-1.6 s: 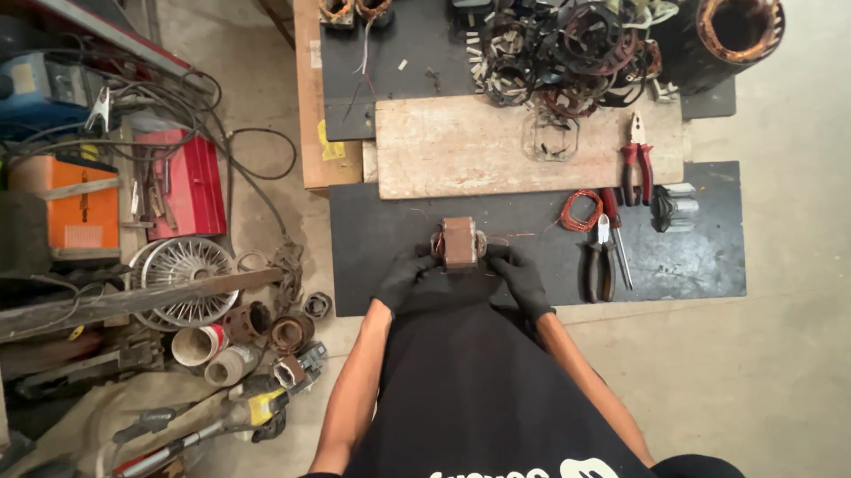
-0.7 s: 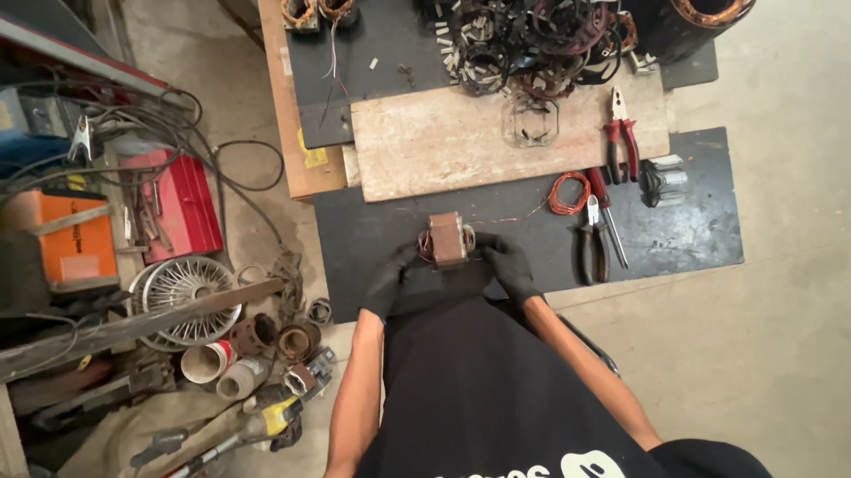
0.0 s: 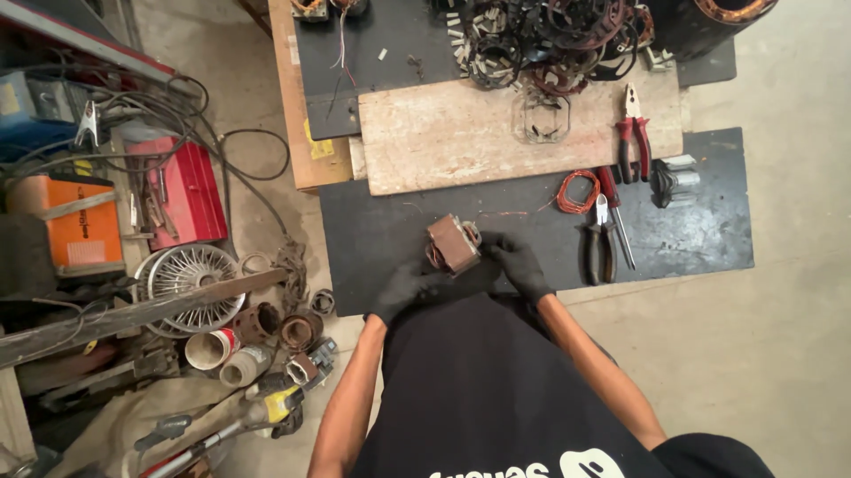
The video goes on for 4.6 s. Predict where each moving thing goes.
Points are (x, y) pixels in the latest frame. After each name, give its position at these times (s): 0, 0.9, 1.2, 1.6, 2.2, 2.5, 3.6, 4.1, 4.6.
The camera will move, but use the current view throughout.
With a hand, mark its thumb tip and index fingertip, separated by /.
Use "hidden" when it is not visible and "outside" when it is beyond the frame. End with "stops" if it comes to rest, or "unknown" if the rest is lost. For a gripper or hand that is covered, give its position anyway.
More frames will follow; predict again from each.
thin copper wire strand: (503, 215) (503, 215) (503, 215) (494, 209) (500, 211) (503, 216) (517, 222) (525, 243) (508, 232)
orange wire coil: (577, 191) (577, 191) (577, 191) (577, 191) (577, 191) (577, 191) (577, 191) (581, 189) (610, 179)
left hand: (445, 260)/(447, 259) (440, 264)/(439, 269) (435, 264)/(433, 274) (446, 251)/(438, 261) (457, 250)/(451, 260) (450, 260)/(444, 272) (443, 260)/(446, 274) (416, 244)/(411, 245) (484, 231)/(473, 219)
right hand: (482, 246)/(476, 238) (479, 248)/(474, 243) (482, 241)/(474, 240) (488, 220)/(485, 220) (490, 237)/(490, 225) (516, 240)/(524, 234) (472, 240)/(476, 227) (497, 236)/(500, 232) (581, 180)/(566, 184)

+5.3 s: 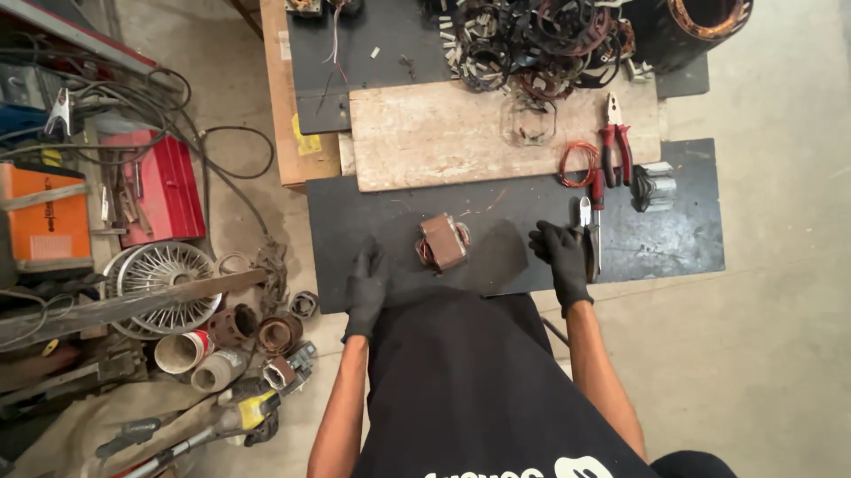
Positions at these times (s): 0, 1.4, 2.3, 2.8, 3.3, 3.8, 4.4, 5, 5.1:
thin copper wire strand: (495, 202) (524, 197) (533, 213) (528, 222) (539, 215) (519, 218) (500, 199) (527, 200) (530, 193)
orange wire coil: (578, 163) (578, 163) (578, 163) (577, 189) (594, 224) (593, 229) (604, 220) stops
left hand: (389, 251)/(374, 237) (521, 189)/(511, 185) (505, 200)/(510, 220) (499, 195)/(508, 216) (532, 156)/(537, 172) (499, 211)/(488, 218) (478, 193)/(482, 194) (532, 183)/(524, 183) (528, 178)/(522, 180)
right hand: (543, 224)/(540, 223) (550, 184)/(543, 176) (518, 218)/(514, 223) (576, 212)/(577, 206) (559, 173)/(544, 171) (538, 186)/(528, 187) (519, 182)/(511, 172) (546, 166)/(537, 160) (555, 176)/(547, 173)

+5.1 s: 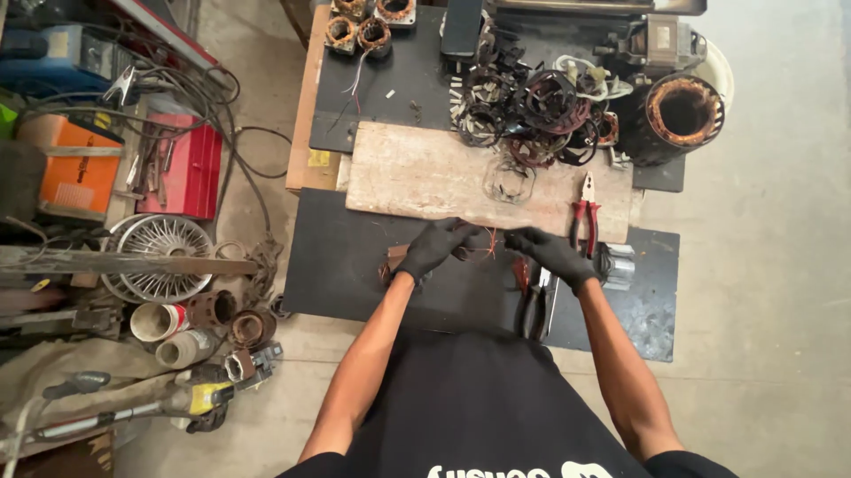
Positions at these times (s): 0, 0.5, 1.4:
left hand: (477, 229)/(475, 231) (491, 225)/(504, 220) (498, 237)/(502, 241)

